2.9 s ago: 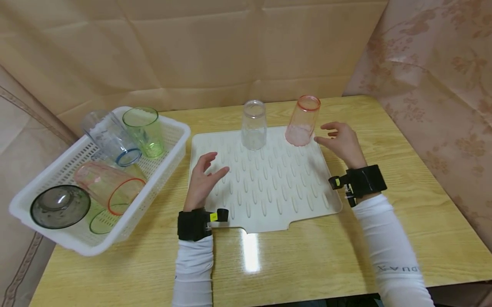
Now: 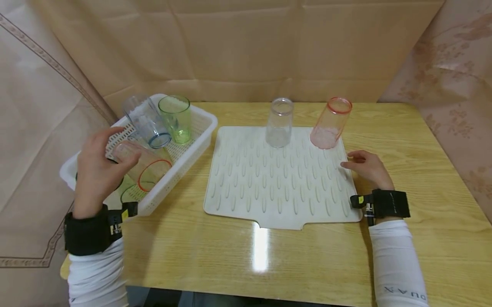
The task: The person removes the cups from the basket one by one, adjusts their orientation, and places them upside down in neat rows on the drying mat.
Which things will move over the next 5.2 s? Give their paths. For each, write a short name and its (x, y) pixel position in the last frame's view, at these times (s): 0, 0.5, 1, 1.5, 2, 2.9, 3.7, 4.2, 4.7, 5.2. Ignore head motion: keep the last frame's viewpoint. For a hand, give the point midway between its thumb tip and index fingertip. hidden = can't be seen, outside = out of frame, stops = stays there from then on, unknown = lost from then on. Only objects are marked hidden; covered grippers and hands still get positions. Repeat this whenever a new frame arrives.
dark gray translucent cup: (103, 175) (103, 175) (107, 174) (107, 172) (100, 170) (88, 162) (84, 150) (99, 143) (134, 137) (171, 133)
left hand: (131, 142) (106, 156) (117, 167) (118, 171) (108, 167) (94, 157) (84, 143) (99, 140) (137, 137) (174, 133)
right hand: (346, 158) (346, 159) (346, 159) (346, 159) (347, 159) (346, 160) (347, 159) (346, 158) (347, 158) (339, 150)

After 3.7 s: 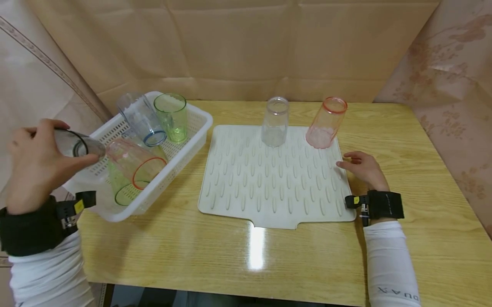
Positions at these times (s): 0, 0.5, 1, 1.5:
dark gray translucent cup: (77, 146) (91, 139) (126, 133) (163, 129)
left hand: (77, 139) (92, 136) (130, 133) (168, 130)
right hand: (341, 159) (341, 158) (342, 157) (334, 149)

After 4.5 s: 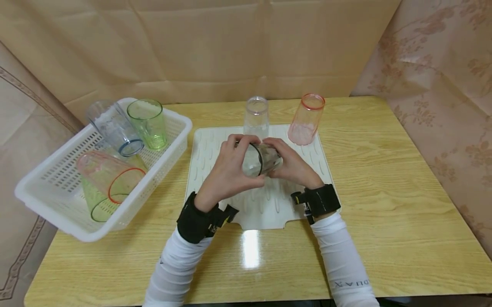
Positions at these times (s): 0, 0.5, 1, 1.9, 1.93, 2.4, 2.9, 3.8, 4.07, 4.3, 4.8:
dark gray translucent cup: (259, 159) (256, 163) (255, 163) (255, 165) (255, 165) (255, 161) (254, 160) (246, 163) (245, 162) (244, 158) (242, 153)
left hand: (261, 160) (253, 162) (253, 168) (245, 166) (245, 166) (244, 164) (243, 165) (235, 168) (235, 167) (235, 165) (216, 164)
right hand: (265, 159) (267, 163) (266, 165) (267, 165) (267, 164) (268, 156) (275, 153) (259, 154) (257, 153) (255, 151) (249, 147)

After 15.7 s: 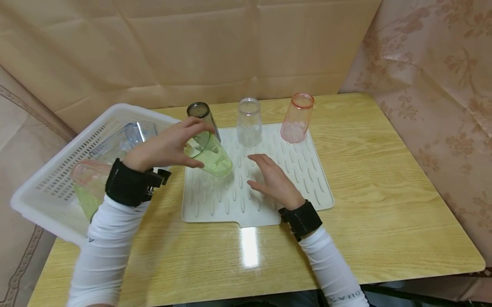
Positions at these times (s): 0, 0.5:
green translucent cup: (210, 154) (224, 160)
left hand: (210, 151) (224, 156)

